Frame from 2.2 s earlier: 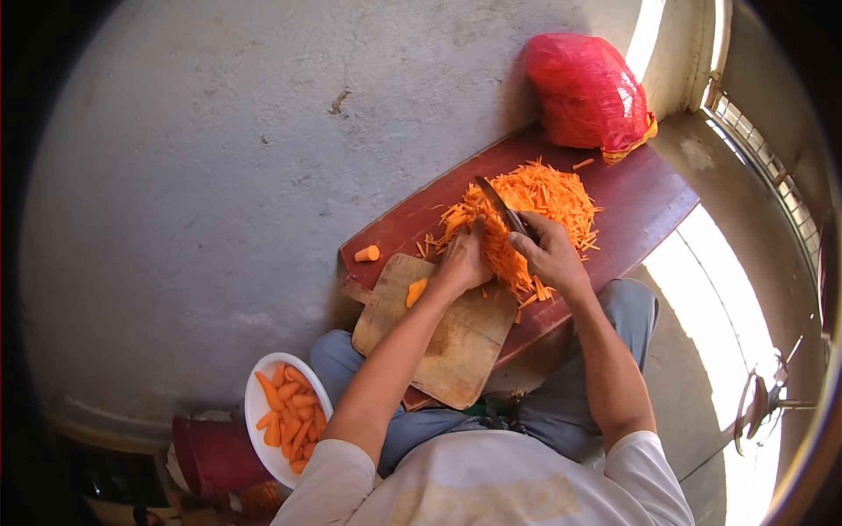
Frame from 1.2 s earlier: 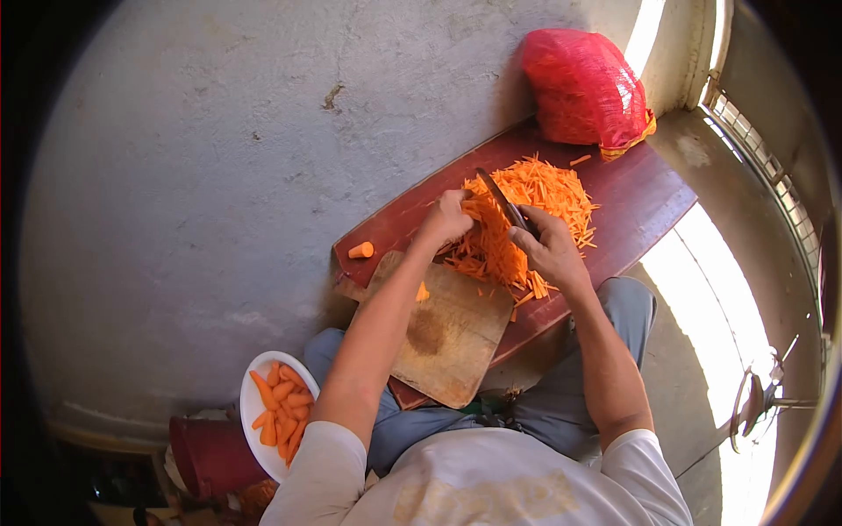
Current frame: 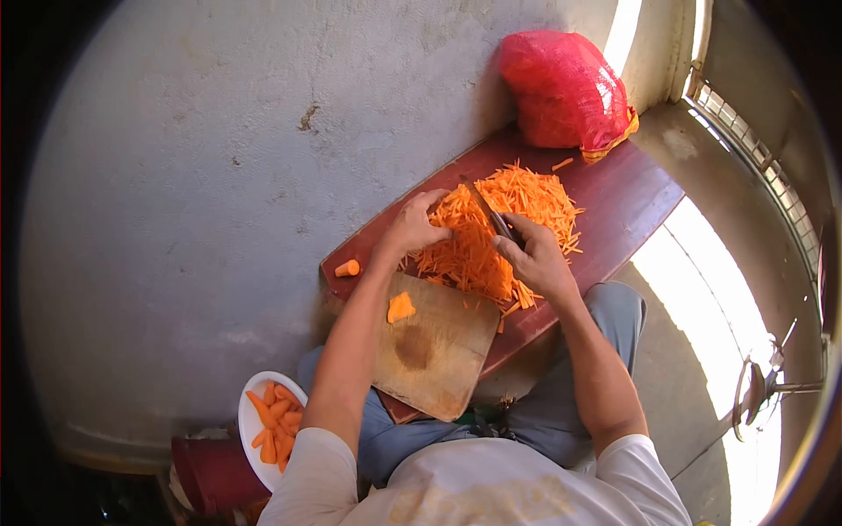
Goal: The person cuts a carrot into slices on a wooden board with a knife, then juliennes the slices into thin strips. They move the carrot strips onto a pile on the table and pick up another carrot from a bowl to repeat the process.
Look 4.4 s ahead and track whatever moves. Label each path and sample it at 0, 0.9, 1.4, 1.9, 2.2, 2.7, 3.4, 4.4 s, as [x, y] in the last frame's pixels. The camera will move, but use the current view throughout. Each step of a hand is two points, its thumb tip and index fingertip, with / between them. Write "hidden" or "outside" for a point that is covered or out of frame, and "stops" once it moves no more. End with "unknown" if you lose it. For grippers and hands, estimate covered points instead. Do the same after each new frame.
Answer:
cleaver with dark wooden handle: [492, 214] [499, 202] [499, 201] [497, 201] [497, 203] [469, 224] [466, 306] [418, 342]
flat carrot slice: [401, 308] [401, 308] [401, 308] [401, 308] [401, 308] [381, 316] [361, 329] [371, 332]
left hand: [452, 234]/[445, 187] [475, 236]/[476, 207] [450, 216]/[459, 187] [445, 200]/[457, 185] [441, 224]/[446, 215] [399, 322]/[393, 293] [403, 328]/[398, 317] [409, 346]/[410, 341]
right hand: [494, 239]/[499, 224] [504, 230]/[504, 222] [505, 231]/[506, 219] [504, 231]/[505, 218] [503, 232]/[505, 217] [481, 255]/[483, 235] [484, 334]/[486, 320] [433, 374]/[440, 353]

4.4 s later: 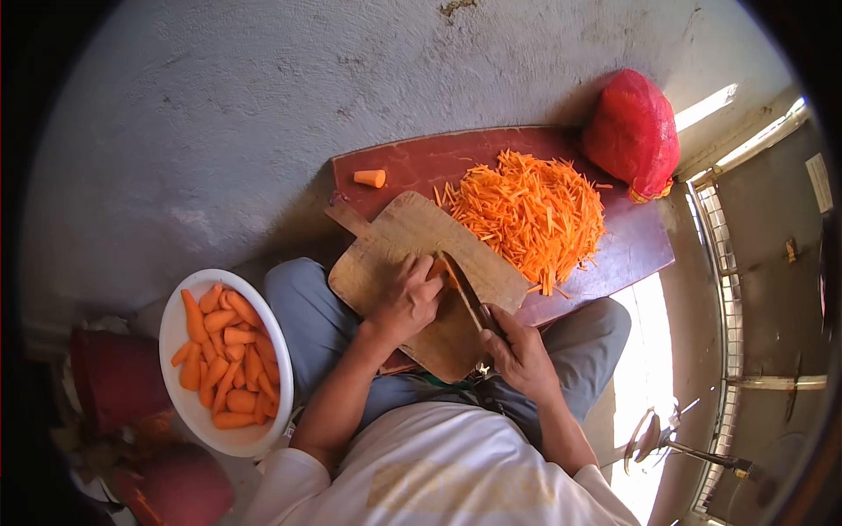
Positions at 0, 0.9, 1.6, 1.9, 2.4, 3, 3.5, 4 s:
cleaver with dark wooden handle: [468, 295] [463, 292] [461, 277] [456, 276] [447, 269] [446, 271] [445, 262] [438, 267]
right hand: [482, 335]/[485, 313] [477, 339]/[479, 305] [477, 319]/[476, 291] [476, 318]/[474, 293] [464, 306]/[463, 285] [464, 310]/[463, 288] [463, 300]/[460, 280] [455, 301]/[454, 280]

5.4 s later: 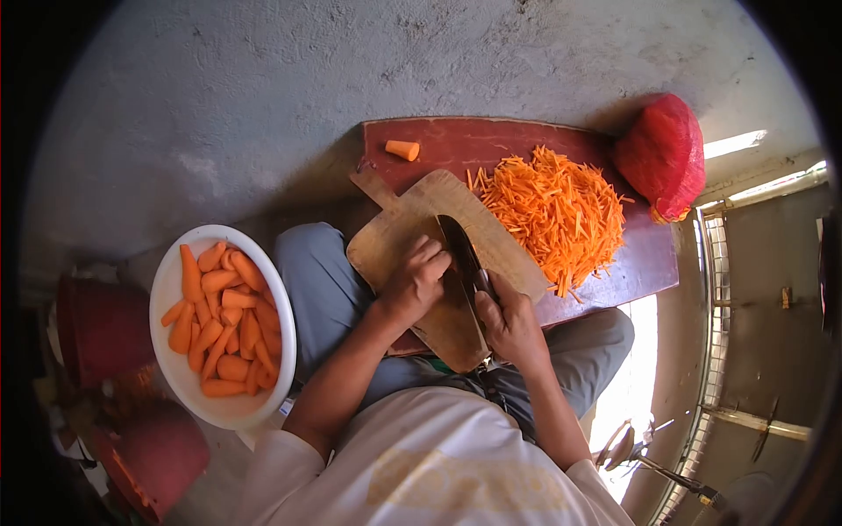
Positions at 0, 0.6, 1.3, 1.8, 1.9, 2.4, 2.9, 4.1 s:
cleaver with dark wooden handle: [467, 260] [474, 264] [547, 241] [515, 256] [516, 256] [528, 248] [515, 257] [495, 298]
thick carrot piece: [403, 150] [403, 150] [403, 150] [403, 150] [403, 150] [420, 160] [473, 248] [457, 261]
left hand: [435, 274]/[448, 267] [433, 271]/[443, 264] [434, 253]/[437, 247] [439, 240]/[436, 220] [426, 205]/[420, 182] [426, 173]/[417, 147] [474, 264]/[481, 237] [457, 272]/[465, 261]
right hand: [481, 294]/[479, 277] [488, 302]/[486, 284] [554, 263]/[551, 258] [529, 267]/[517, 267] [527, 267]/[518, 267] [539, 271]/[536, 265] [530, 280]/[522, 254] [515, 355]/[523, 315]

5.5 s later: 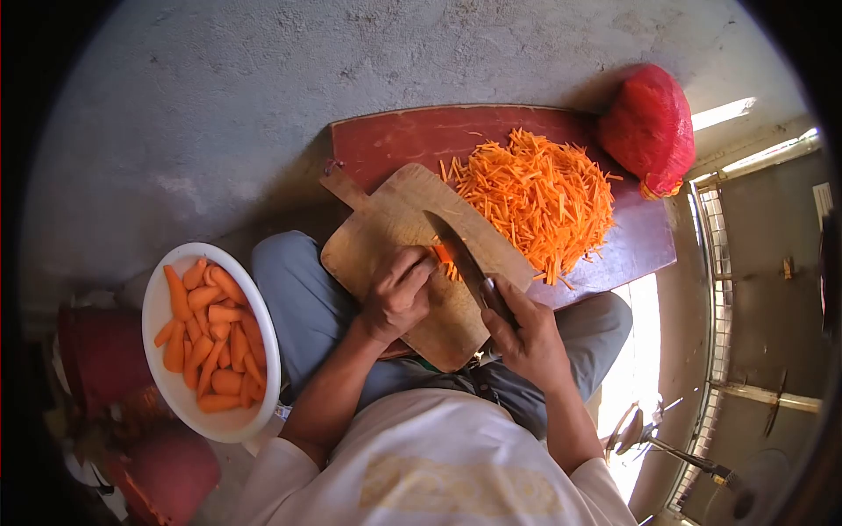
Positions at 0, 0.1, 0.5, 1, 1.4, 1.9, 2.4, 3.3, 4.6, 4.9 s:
cleaver with dark wooden handle: [467, 263] [456, 269] [455, 279] [436, 255] [447, 265] [444, 262] [447, 265] [442, 260] stops
right hand: [486, 316]/[489, 280] [478, 326]/[483, 286] [481, 342]/[482, 298] [460, 304]/[459, 267] [471, 325]/[474, 283] [464, 316]/[465, 276] [472, 326]/[475, 284] [466, 315]/[468, 273] stops

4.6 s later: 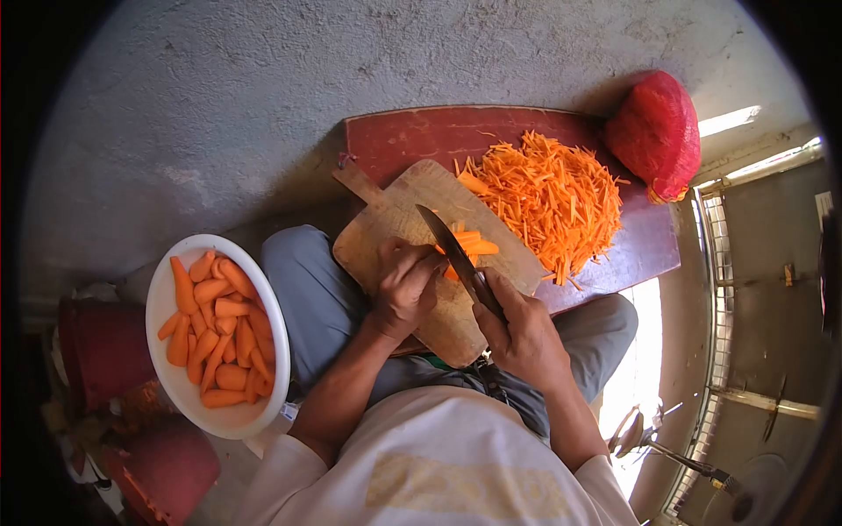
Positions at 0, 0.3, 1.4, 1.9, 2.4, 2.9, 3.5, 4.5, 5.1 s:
cleaver with dark wooden handle: [457, 256] [458, 257] [536, 237] [540, 242] [500, 257] [482, 279] [538, 259] [533, 264] [541, 266]
thick carrot piece: [442, 255] [444, 256] [466, 249] [466, 249] [466, 249] [466, 249] [466, 249] [475, 242] [480, 246]
left hand: [432, 266]/[444, 260] [434, 265]/[447, 260] [462, 191]/[467, 175] [469, 178]/[472, 177] [448, 194]/[458, 183] [491, 238]/[494, 236] [429, 228]/[429, 210] [448, 252]/[454, 237] [469, 266]/[487, 241]
right hand: [477, 312]/[482, 273] [478, 313]/[482, 274] [578, 251]/[550, 237] [574, 253]/[557, 244] [518, 309]/[521, 277] [500, 322]/[499, 304] [555, 307]/[550, 281] [537, 299]/[535, 279] [541, 301]/[540, 284]

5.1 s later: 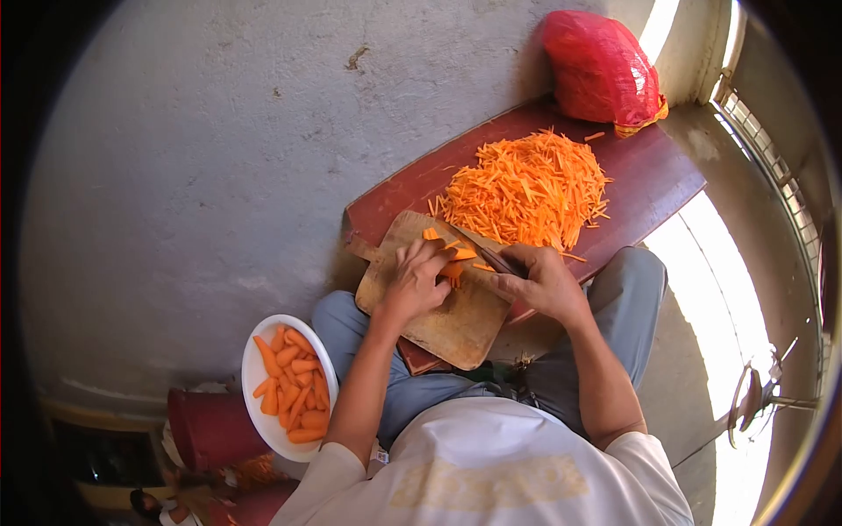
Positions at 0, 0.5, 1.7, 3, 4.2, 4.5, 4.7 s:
cleaver with dark wooden handle: [484, 252] [491, 249] [482, 249] [483, 253] [450, 282] [450, 277] [455, 273]
thick carrot piece: [447, 259] [432, 245] [414, 274] [419, 276] [403, 278] stops
left hand: [447, 279]/[453, 253] [427, 258]/[428, 232] [425, 280]/[417, 262] [444, 270]/[448, 255] [445, 296]/[439, 293] [444, 292]/[445, 276] [444, 289]/[442, 282]
right hand: [495, 282]/[497, 268] [504, 274]/[504, 265] [494, 259]/[503, 259] [499, 261]/[502, 258] [467, 320]/[468, 291] [468, 314]/[466, 288] [471, 309]/[471, 284]

